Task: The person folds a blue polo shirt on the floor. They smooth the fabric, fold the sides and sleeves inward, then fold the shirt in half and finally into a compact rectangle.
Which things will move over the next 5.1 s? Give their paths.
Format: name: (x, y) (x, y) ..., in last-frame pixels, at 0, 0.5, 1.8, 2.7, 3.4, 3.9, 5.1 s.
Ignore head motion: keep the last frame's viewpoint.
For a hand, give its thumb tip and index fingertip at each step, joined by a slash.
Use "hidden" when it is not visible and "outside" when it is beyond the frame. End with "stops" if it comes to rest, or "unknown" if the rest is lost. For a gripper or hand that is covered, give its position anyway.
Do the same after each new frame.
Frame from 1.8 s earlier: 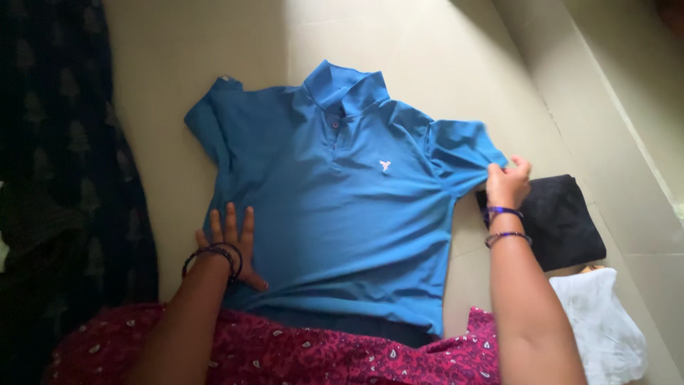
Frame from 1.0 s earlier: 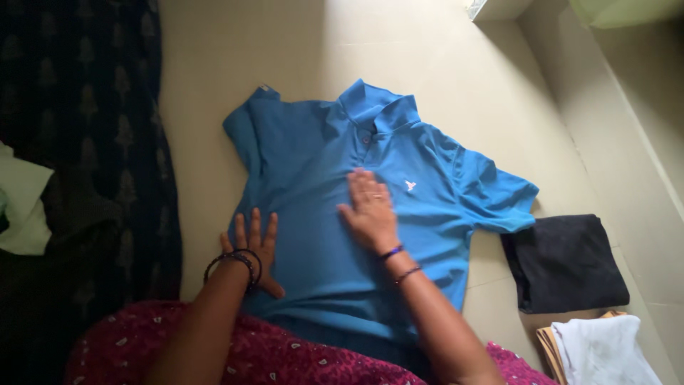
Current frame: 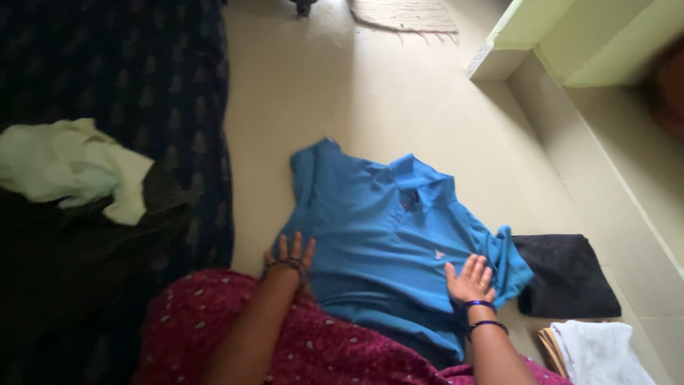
blue polo shirt: (385, 248) (387, 258) (396, 259) (392, 264) (380, 262) (386, 264) (443, 278)
left hand: (313, 300)/(313, 239) (306, 229)/(296, 224) (300, 209)/(311, 195) (285, 253)/(272, 192) (288, 266)/(269, 204) (268, 222)/(243, 230) (392, 289)/(392, 245)
right hand: (447, 264)/(477, 255) (378, 271)/(386, 243) (311, 256)/(326, 224) (336, 221)/(351, 194) (384, 238)/(405, 216) (443, 270)/(448, 252) (392, 264)/(388, 266)

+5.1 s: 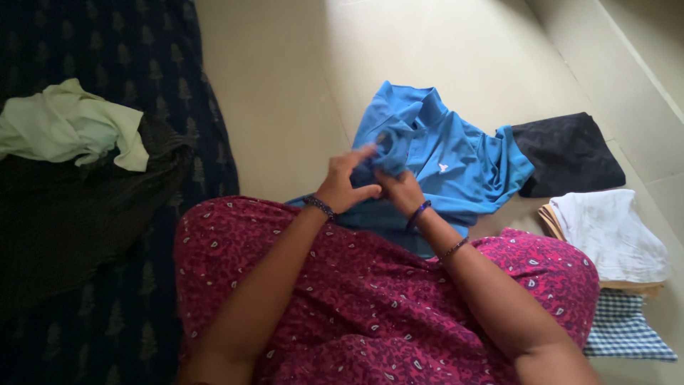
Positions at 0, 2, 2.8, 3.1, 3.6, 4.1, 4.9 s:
blue polo shirt: (427, 176) (413, 49) (404, 116) (409, 114) (411, 120) (417, 131) (410, 128)
left hand: (376, 190)/(371, 149) (261, 71)/(247, 34) (284, 171)/(284, 171) (275, 171)/(274, 171) (265, 192)/(258, 184) (261, 197)/(255, 192) (254, 195)/(248, 197)
right hand: (379, 171)/(378, 176) (571, 114)/(575, 108) (455, 183)/(457, 170) (458, 202)/(454, 183) (475, 214)/(470, 208) (400, 190)/(395, 183) (403, 104)/(423, 88)

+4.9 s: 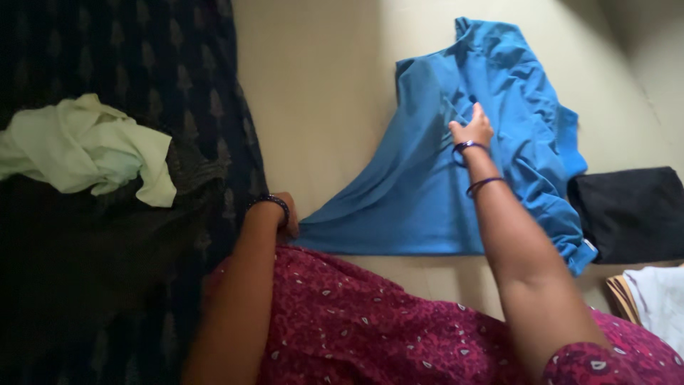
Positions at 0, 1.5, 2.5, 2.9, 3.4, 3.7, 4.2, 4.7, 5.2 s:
blue polo shirt: (465, 160) (371, 127) (398, 147) (407, 147) (418, 152) (417, 147) (408, 147) stops
left hand: (289, 229)/(281, 229) (318, 182)/(317, 187) (308, 224)/(288, 157) (304, 231)/(291, 157) stops
right hand: (453, 125)/(477, 108) (285, 94)/(275, 71) (455, 187)/(481, 169) (494, 190)/(524, 181) (298, 167)/(312, 138) (356, 158)/(375, 131) (427, 160)/(452, 140) (359, 176)/(384, 148) (359, 182)/(382, 153)

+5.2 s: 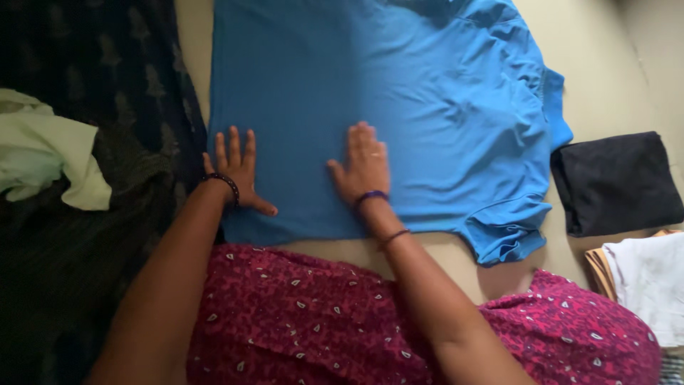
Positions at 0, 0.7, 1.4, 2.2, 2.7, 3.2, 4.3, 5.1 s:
blue polo shirt: (383, 115) (384, 117) (381, 119) (391, 145) (383, 158) (389, 148) (383, 149) (390, 149)
left hand: (273, 218)/(249, 132) (273, 218)/(251, 131) (274, 216)/(251, 129) (270, 234)/(246, 184) (277, 143)/(256, 120) (258, 127)/(236, 93) (259, 126)/(230, 90) (258, 124)/(229, 86)
right hand: (332, 161)/(356, 126) (324, 171)/(347, 138) (465, 152)/(501, 139) (475, 180)/(514, 165) (420, 160)/(443, 143) (266, 122)/(280, 82) (417, 95)/(446, 66) (485, 92)/(515, 71)

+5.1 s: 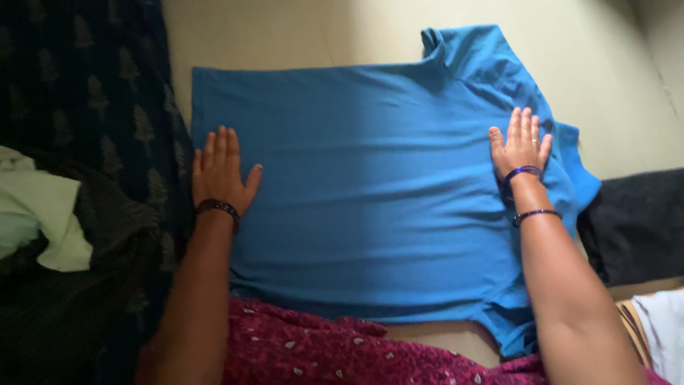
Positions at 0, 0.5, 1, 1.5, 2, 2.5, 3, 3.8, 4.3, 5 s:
blue polo shirt: (390, 187) (404, 188) (395, 186) (390, 190) (391, 186) (382, 186) (378, 185) (377, 183) (380, 180) (400, 175)
right hand: (487, 128)/(517, 106) (292, 168)/(295, 121) (379, 95)/(404, 57) (465, 119)/(496, 94) (285, 185)/(304, 143) (328, 176)/(355, 143) (371, 176)/(404, 151) (442, 169)/(478, 152) (469, 161)/(505, 148) (267, 233)/(284, 189)

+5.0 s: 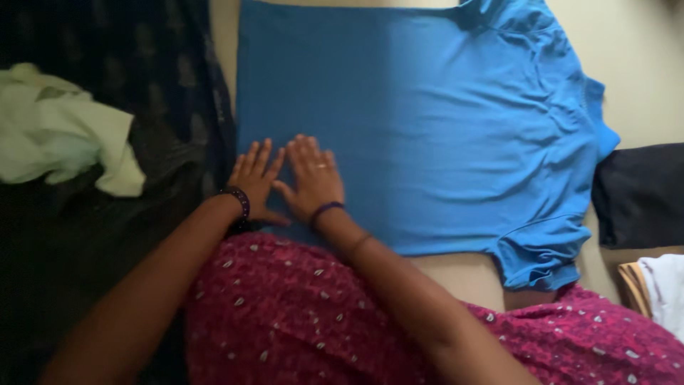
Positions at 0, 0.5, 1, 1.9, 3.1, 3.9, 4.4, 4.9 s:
blue polo shirt: (415, 130) (410, 134) (407, 135) (404, 139) (404, 138) (406, 137) (405, 121) (405, 80)
left hand: (288, 224)/(284, 148) (268, 238)/(265, 149) (265, 236)/(263, 149) unknown
right hand: (284, 180)/(302, 139) (287, 176)/(310, 139) (327, 174)/(355, 140) (383, 181)/(418, 157) (465, 182)/(511, 183) (479, 174)/(528, 181) (478, 145)/(528, 146) (464, 91)/(507, 69)

